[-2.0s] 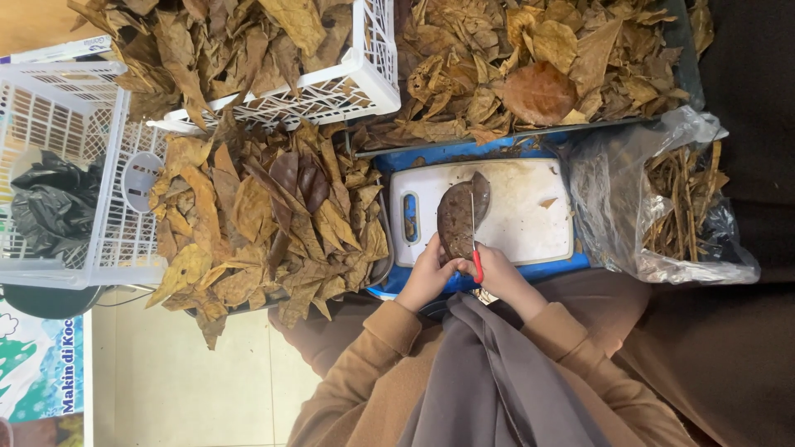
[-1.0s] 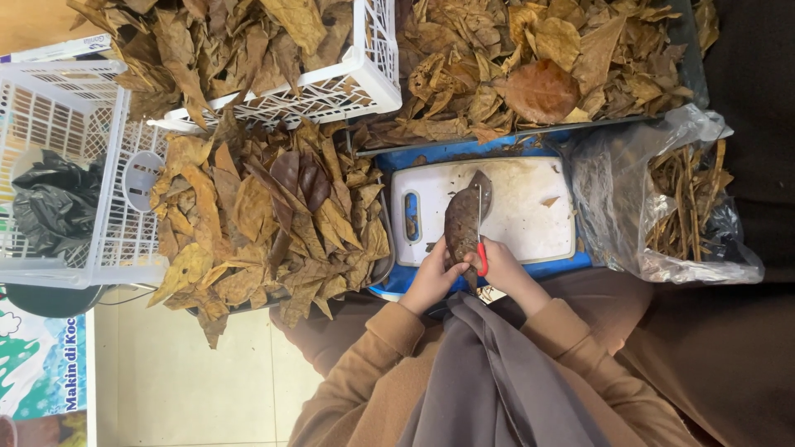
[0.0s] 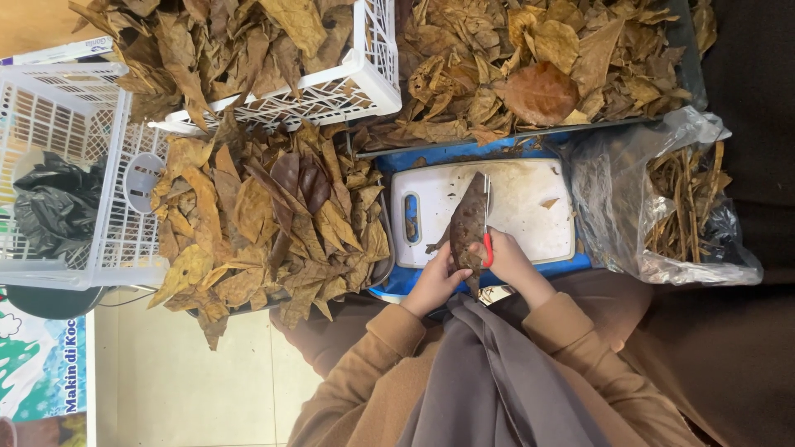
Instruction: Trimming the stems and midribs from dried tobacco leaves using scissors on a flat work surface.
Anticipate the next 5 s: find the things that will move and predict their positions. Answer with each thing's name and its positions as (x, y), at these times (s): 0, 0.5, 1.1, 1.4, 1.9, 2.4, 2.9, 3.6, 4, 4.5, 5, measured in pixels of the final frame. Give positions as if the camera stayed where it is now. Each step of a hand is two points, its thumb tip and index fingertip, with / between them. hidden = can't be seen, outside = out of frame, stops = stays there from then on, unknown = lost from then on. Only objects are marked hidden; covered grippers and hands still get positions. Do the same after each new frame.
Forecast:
red-handled scissors: (487, 228) (501, 212) (479, 221) (476, 218) (477, 216) (524, 223) (756, 246) (498, 205) (493, 206) (498, 213) (488, 219)
dark speckled half leaf: (466, 231) (444, 224) (434, 228) (432, 228) (429, 227) (430, 226) (434, 227) (433, 223) (422, 221) (443, 224) (461, 195)
smooth dark brown half leaf: (481, 192) (481, 192) (481, 192) (481, 192) (481, 192) (481, 192) (481, 192) (481, 192) (474, 195) (464, 225) (444, 220)
long thin leaf midrib: hidden (473, 192) (478, 192) (463, 192) (450, 197) (478, 204) hidden hidden hidden hidden hidden
left hand: (473, 273)/(463, 236) (455, 263)/(441, 232) (449, 264)/(430, 235) (448, 264)/(428, 233) (446, 263)/(428, 233) (447, 260)/(426, 233) (445, 264)/(436, 234) (448, 256)/(428, 230) (437, 253)/(416, 228) (447, 257)/(445, 236) (444, 252)/(437, 227)
right hand: (463, 243)/(484, 252) (476, 224)/(484, 223) (482, 235)/(487, 215) (475, 225)/(483, 210) (474, 230)/(481, 215) (488, 244)/(498, 230) (730, 268)/(760, 249) (488, 222)/(503, 200) (485, 207)/(495, 194) (477, 229)/(484, 211) (468, 222)/(480, 204)

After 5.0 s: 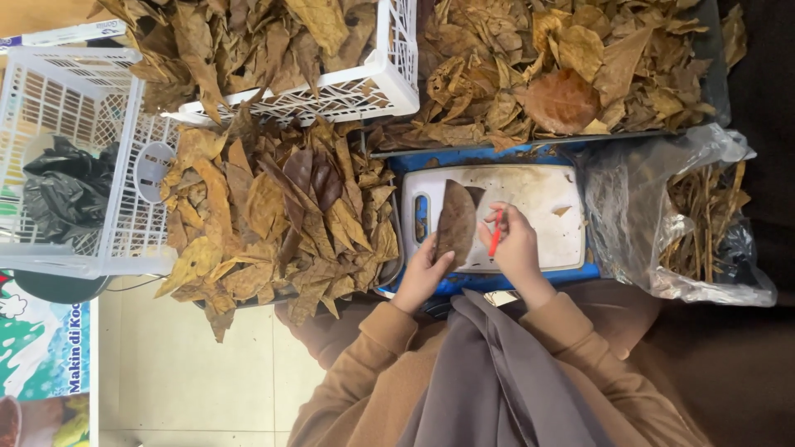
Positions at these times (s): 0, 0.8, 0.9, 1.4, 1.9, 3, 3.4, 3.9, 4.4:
red-handled scissors: (498, 223) (546, 118) (540, 107) (651, 86) (506, 228) (488, 244) (494, 215) (479, 213) (517, 200)
smooth dark brown half leaf: (456, 223) (346, 204) stops
oval reddish-brown leaf: (560, 101) (555, 98) (558, 91) (581, 72) (460, 230) (445, 239) (427, 230) (415, 226) (418, 230)
left hand: (452, 254)/(447, 229) (318, 243)/(294, 217) (315, 248)/(292, 224) (329, 254)/(312, 229) (451, 245)/(451, 236) (424, 241)/(424, 236) (414, 240)/(410, 231) (410, 244)/(394, 229) (414, 251)/(395, 234)
right hand: (478, 226)/(491, 209) (533, 141)/(557, 109) (540, 125)/(556, 98) (595, 85)/(617, 80) (471, 232)/(479, 221) (474, 253)/(491, 271) (493, 234)/(497, 213) (482, 224)/(487, 213) (492, 198)/(497, 196)

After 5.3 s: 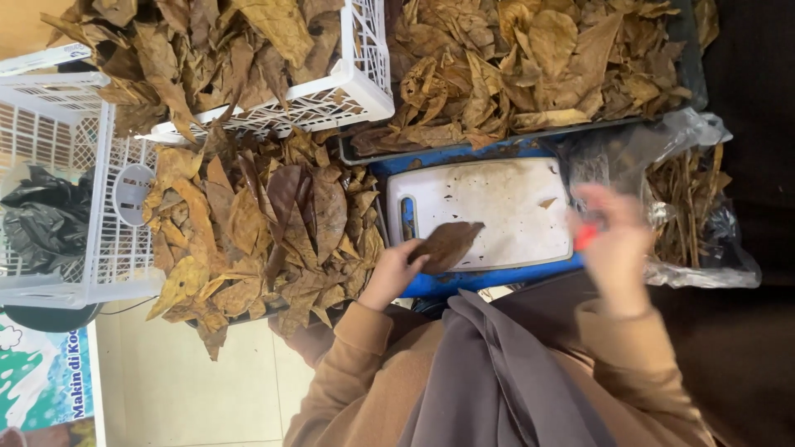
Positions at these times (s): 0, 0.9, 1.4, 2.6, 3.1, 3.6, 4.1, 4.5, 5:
red-handled scissors: (589, 228) (516, 224) (460, 266) (458, 258) (459, 257) (461, 256) (464, 256) stops
oval reddish-brown leaf: (446, 246) (437, 211) (430, 197) (440, 194) (447, 196) (456, 198) (463, 204) (463, 207) (466, 211)
left hand: (424, 259)/(427, 242) (442, 239)/(438, 244) (438, 229)/(435, 230) (445, 229)/(437, 215) (447, 233)/(436, 214) (451, 234)/(442, 214) (456, 242)/(451, 229) (458, 243)/(453, 232) (457, 249)/(452, 235)
right hand: (572, 219)/(578, 192) (483, 231)/(494, 225) (448, 287)/(445, 275) (444, 287)/(452, 272) (444, 281)/(452, 271) (443, 281)/(451, 272) (444, 275)/(452, 273) (446, 275)/(453, 273) (447, 271)/(461, 274)

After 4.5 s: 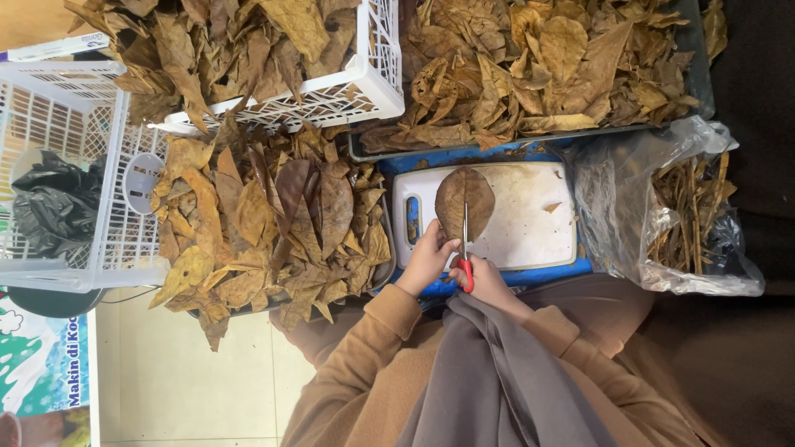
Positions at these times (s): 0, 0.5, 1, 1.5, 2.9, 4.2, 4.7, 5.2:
red-handled scissors: (466, 251) (468, 250) (468, 249) (471, 247) (477, 239) (462, 265) (463, 258) (465, 256)
oval reddish-brown leaf: (465, 205) (467, 209) (467, 212) (465, 213) (465, 221) (438, 191) (440, 193) (444, 194)
reddish-brown half leaf: hidden hidden hidden hidden (488, 207) (512, 206) stops
left hand: (458, 240)/(453, 229) (457, 246)/(453, 233) (459, 249)/(454, 237) (461, 252)/(456, 239) (464, 262)/(460, 252) (447, 226)/(443, 215) (449, 227)/(446, 216) (454, 231)/(451, 216)
right hand: (446, 272)/(453, 270) (447, 268)/(460, 272) (447, 266)/(461, 274) (448, 261)/(462, 273) (456, 249)/(475, 259) (449, 292)/(454, 272) (446, 283)/(456, 276) (447, 282)/(456, 271)

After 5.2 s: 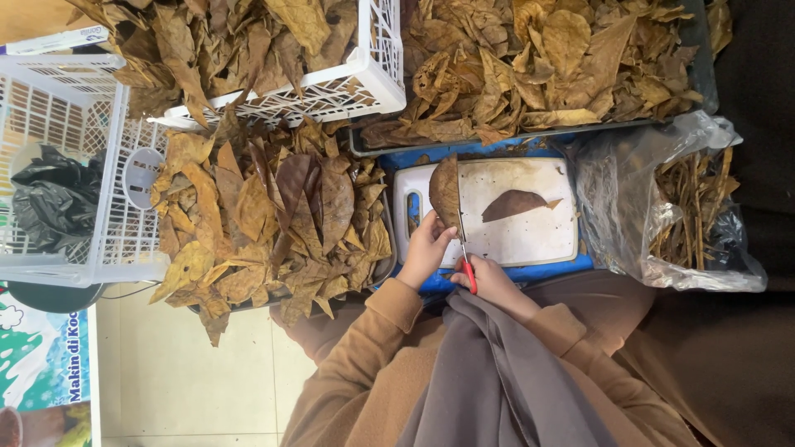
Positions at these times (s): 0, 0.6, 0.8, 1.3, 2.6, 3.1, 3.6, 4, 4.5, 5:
red-handled scissors: (466, 255) (467, 254) (469, 254) (471, 253) (472, 252) (473, 250) (476, 249) (477, 247) (480, 244) (473, 254)
oval reddish-brown leaf: (445, 192) (452, 196) (455, 198) (460, 202) (461, 208) (462, 211) (463, 213) (465, 215) (468, 234) (457, 227)
left hand: (455, 229)/(451, 214) (455, 235)/(453, 218) (455, 235)/(453, 215) (460, 241)/(458, 219) (461, 246)/(461, 224) (463, 249)/(461, 227) (465, 251)/(463, 232) (466, 253)/(463, 234) (465, 259)/(464, 236) (456, 216)/(456, 220)
right hand: (448, 280)/(457, 269) (449, 276)/(457, 268) (448, 275)/(458, 266) (450, 269)/(473, 227) (453, 267)/(479, 225) (454, 265)/(481, 222) (456, 262)/(481, 224) (456, 261)/(483, 222) (457, 257)/(484, 223) (451, 271)/(475, 229)

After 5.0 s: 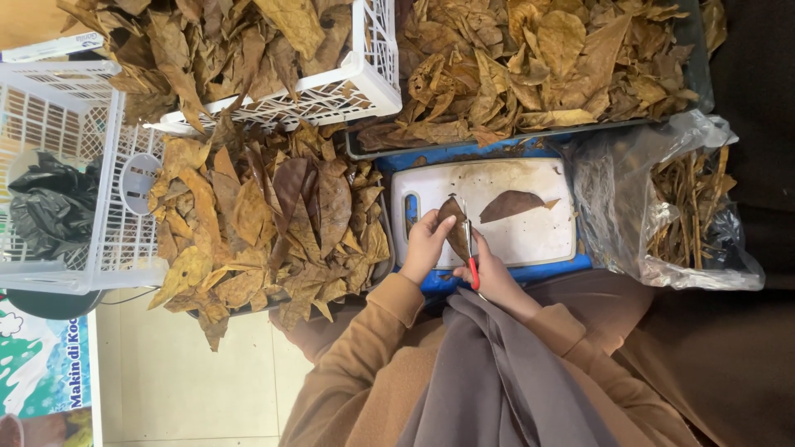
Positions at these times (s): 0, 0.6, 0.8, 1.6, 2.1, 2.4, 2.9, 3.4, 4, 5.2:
red-handled scissors: (471, 255) (469, 257) (468, 257) (470, 254) (471, 251) (470, 249) (472, 246) (482, 217) (469, 221) (602, 218)
oval reddish-brown leaf: (455, 228) (452, 227) (451, 227) (455, 233) (456, 235) (455, 235) (454, 235) (435, 236) (433, 242) (437, 246)
short thin leaf midrib: hidden hidden hidden hidden hidden hidden (477, 211) (476, 222) (458, 213) hidden
left hand: (453, 217)/(454, 221) (450, 217)/(449, 224) (451, 218)/(450, 226) (457, 225)/(455, 231) (458, 228)/(454, 233) (458, 229)/(455, 235) (455, 229)/(452, 234) (424, 224)/(430, 227) (424, 229)/(430, 231) (425, 231)/(432, 234)
right hand: (449, 272)/(473, 230) (448, 276)/(470, 226) (448, 275)/(470, 227) (451, 272)/(476, 225) (451, 268)/(478, 223) (451, 268)/(478, 222) (455, 264)/(480, 222) (472, 232)/(486, 214) (477, 230)/(480, 221) (597, 210)/(583, 204)

